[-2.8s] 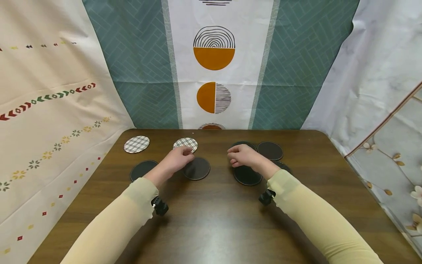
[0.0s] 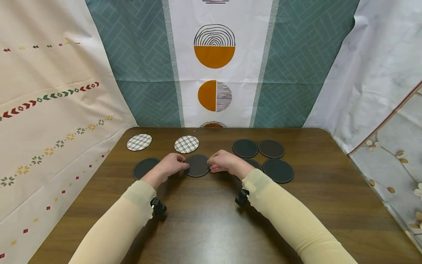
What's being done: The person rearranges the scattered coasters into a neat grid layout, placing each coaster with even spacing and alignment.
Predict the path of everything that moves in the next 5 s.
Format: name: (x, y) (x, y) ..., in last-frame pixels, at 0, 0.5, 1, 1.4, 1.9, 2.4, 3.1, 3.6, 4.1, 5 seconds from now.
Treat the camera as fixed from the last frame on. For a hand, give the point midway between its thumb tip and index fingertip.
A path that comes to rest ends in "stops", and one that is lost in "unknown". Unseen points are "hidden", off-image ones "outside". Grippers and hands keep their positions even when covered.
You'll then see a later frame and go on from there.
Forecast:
round dark brown coaster: (196, 166) (196, 166) (196, 166) (197, 165) (196, 166) (197, 165) (202, 165) (205, 164) (214, 162) (219, 165)
left hand: (185, 164) (185, 164) (185, 165) (185, 168) (185, 169) (186, 169) (192, 164) (193, 165) (201, 161) (206, 163)
right hand: (206, 162) (206, 162) (206, 162) (205, 161) (206, 161) (206, 161) (209, 155) (213, 155) (223, 153) (227, 158)

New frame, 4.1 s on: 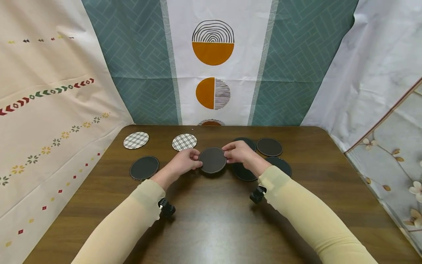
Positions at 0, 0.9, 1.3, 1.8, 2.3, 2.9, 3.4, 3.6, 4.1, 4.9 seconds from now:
right hand: (221, 152) (226, 156) (226, 157) (226, 157) (236, 158) (241, 163) stops

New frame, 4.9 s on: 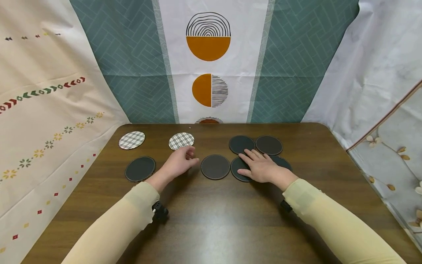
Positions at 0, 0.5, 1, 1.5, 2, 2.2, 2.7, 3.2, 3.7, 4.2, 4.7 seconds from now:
round white plaid coaster: (181, 142) (181, 142) (181, 142) (181, 142) (181, 142) (181, 142) (183, 142) (184, 141) (182, 140) (187, 138) (197, 138)
left hand: (195, 155) (182, 143) (181, 139) (181, 140) (180, 140) (180, 140) (179, 141) (179, 141) (178, 140) (183, 139) (193, 140)

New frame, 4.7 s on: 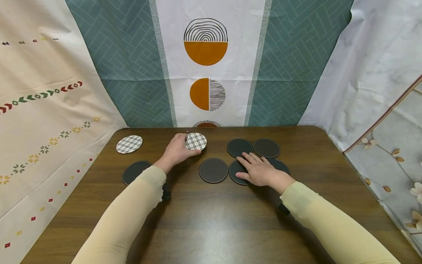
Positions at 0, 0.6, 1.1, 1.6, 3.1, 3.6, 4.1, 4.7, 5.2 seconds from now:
round white plaid coaster: (195, 142) (209, 144) (213, 145) stops
left hand: (191, 143) (205, 145) (210, 145) (212, 147) (212, 146) (212, 147) (208, 141) unknown

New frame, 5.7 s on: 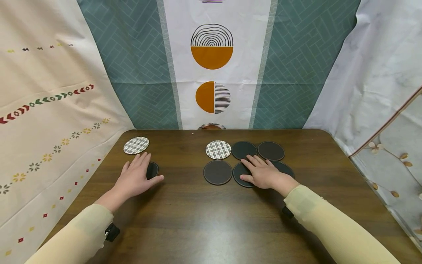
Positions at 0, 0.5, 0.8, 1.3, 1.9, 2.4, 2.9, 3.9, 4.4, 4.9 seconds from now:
round black coaster: (144, 174) (144, 174) (144, 174) (144, 174) (145, 174) (145, 173) (146, 173) (149, 171) (161, 170) (176, 168)
left hand: (155, 165) (146, 172) (143, 174) (142, 176) (142, 176) (143, 176) (143, 176) (146, 173) (158, 171) (173, 169)

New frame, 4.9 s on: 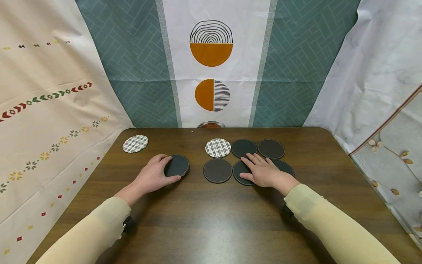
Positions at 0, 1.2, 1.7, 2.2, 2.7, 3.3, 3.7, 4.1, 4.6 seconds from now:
round black coaster: (175, 166) (190, 168) stops
left hand: (173, 168) (188, 169) (188, 169) (188, 169) (188, 169) (182, 160) unknown

